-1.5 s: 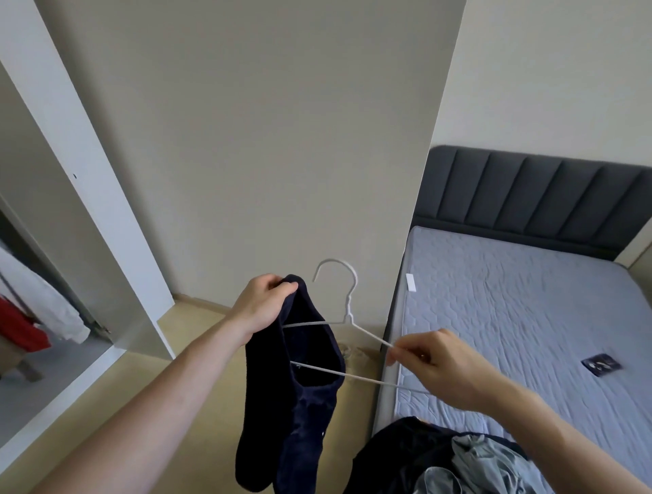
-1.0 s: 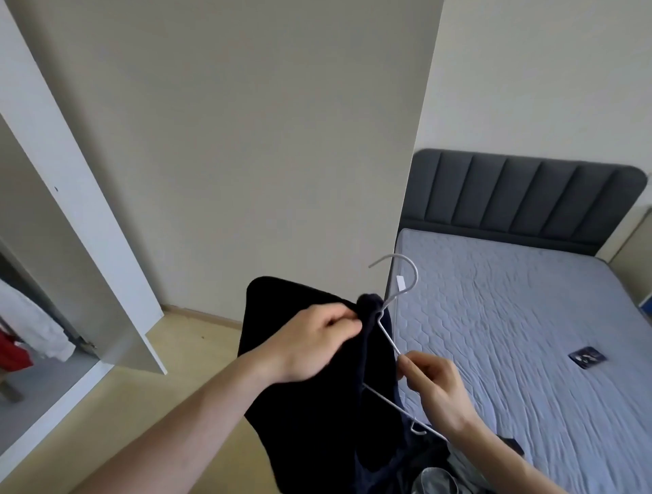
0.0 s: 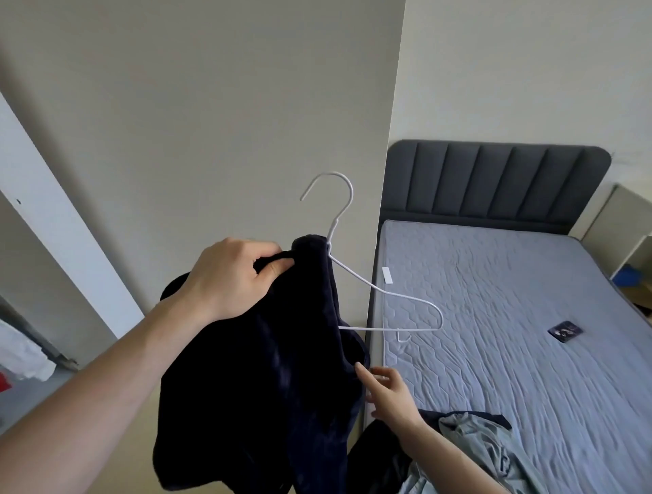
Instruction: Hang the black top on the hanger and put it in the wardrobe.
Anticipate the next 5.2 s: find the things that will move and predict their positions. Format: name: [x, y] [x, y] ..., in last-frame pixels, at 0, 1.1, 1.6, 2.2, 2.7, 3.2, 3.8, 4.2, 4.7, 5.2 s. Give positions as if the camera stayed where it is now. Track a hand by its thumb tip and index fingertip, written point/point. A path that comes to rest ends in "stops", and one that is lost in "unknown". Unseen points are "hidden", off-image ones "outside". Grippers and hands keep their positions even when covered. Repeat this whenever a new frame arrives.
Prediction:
black velvet top: [270, 377] [294, 404] [328, 370] [321, 379] [200, 416] outside outside outside outside outside
white wire hanger: [341, 280] [315, 294] [323, 270] [270, 267] [147, 281] outside outside outside outside outside
left hand: [288, 257]/[272, 265] [268, 303]/[261, 303] [273, 280]/[279, 281] [260, 304]/[266, 314] [155, 323]/[165, 296] outside outside outside outside outside
right hand: [356, 365]/[365, 372] [318, 376]/[313, 367] [394, 287]/[388, 286] [300, 282]/[316, 296] [189, 332]/[195, 327] [96, 321]/[125, 331] outside outside outside outside

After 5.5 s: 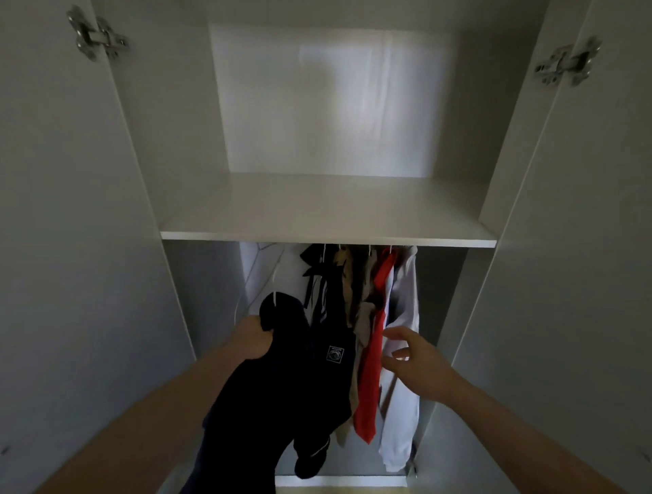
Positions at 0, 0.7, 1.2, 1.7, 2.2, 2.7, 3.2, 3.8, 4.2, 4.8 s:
black velvet top: [260, 407] [269, 350] [289, 324] [287, 338] [293, 345] [284, 334] [283, 325] [289, 319] stops
white wire hanger: [275, 290] [282, 257] hidden hidden hidden hidden hidden [295, 257] stops
left hand: [269, 329]/[266, 337] [275, 278]/[274, 287] [297, 252]/[301, 249] [303, 262]/[297, 263] [307, 284]/[291, 280] [292, 301]/[287, 288] [273, 316]/[275, 303] [271, 340]/[273, 330] [249, 302]/[232, 289] [254, 299]/[258, 300]
right hand: [382, 359]/[382, 336] [354, 316]/[354, 302] [354, 312]/[355, 300] [335, 314]/[337, 304] [339, 324]/[342, 312] [336, 313]/[337, 300] [334, 344]/[337, 327] [372, 408]/[382, 385] [360, 370]/[369, 351] [334, 352]/[337, 332]

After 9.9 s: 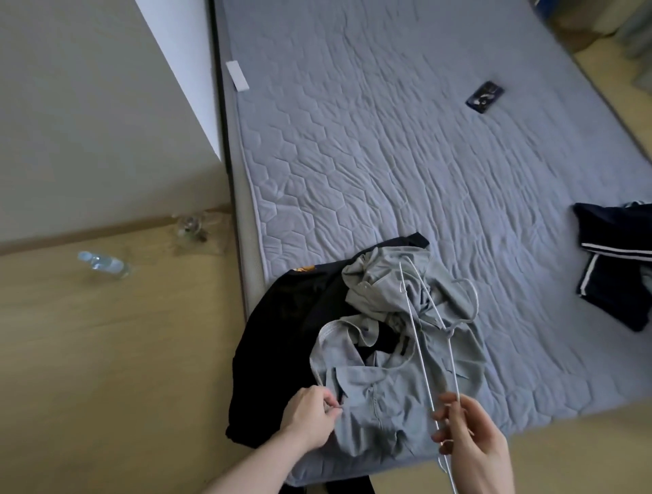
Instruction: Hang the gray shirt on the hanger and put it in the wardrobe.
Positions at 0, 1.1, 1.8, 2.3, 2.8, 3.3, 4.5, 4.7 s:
gray shirt: [397, 351] [382, 220] hidden hidden hidden hidden [299, 249] hidden

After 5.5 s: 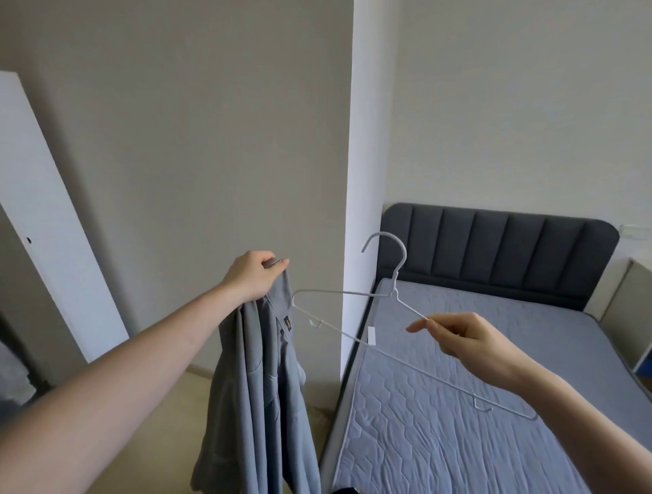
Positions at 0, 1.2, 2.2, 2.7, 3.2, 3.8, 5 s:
white wire hanger: [392, 326] [375, 329] [410, 311] [386, 305] [341, 303] [270, 271] outside
gray shirt: [260, 397] [316, 382] [348, 365] [315, 376] [283, 384] [274, 373] outside
left hand: [285, 260]/[261, 269] [351, 233]/[333, 259] [353, 256]/[352, 225] [328, 261]/[309, 262] [288, 256]/[256, 267] [227, 262]/[207, 288] outside
right hand: [427, 319]/[410, 330] [405, 322]/[394, 336] [434, 306]/[418, 327] [426, 392]/[415, 401] [381, 365]/[386, 379] [298, 375]/[289, 377] [24, 340]/[28, 354]

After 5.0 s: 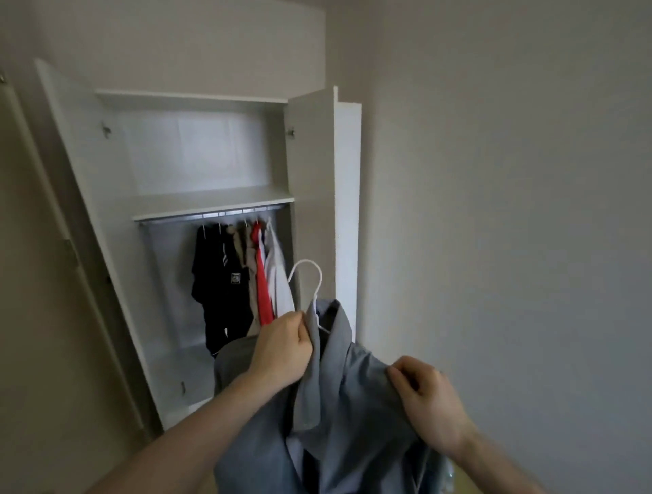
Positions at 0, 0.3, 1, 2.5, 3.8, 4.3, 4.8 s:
white wire hanger: [318, 311] [288, 284] [244, 250] [169, 239] hidden [184, 229] hidden
gray shirt: [331, 418] [290, 374] [281, 303] [192, 282] [187, 273] [194, 278] [194, 273]
left hand: [296, 321]/[301, 337] [275, 299]/[271, 281] [275, 266]/[272, 277] [172, 254]/[174, 261] [178, 235]/[178, 238] [186, 239]/[186, 243] [188, 250]/[179, 248]
right hand: [391, 372]/[396, 392] [342, 331]/[341, 345] [290, 283]/[290, 290] [225, 253]/[224, 252] [221, 246]/[221, 244] stops

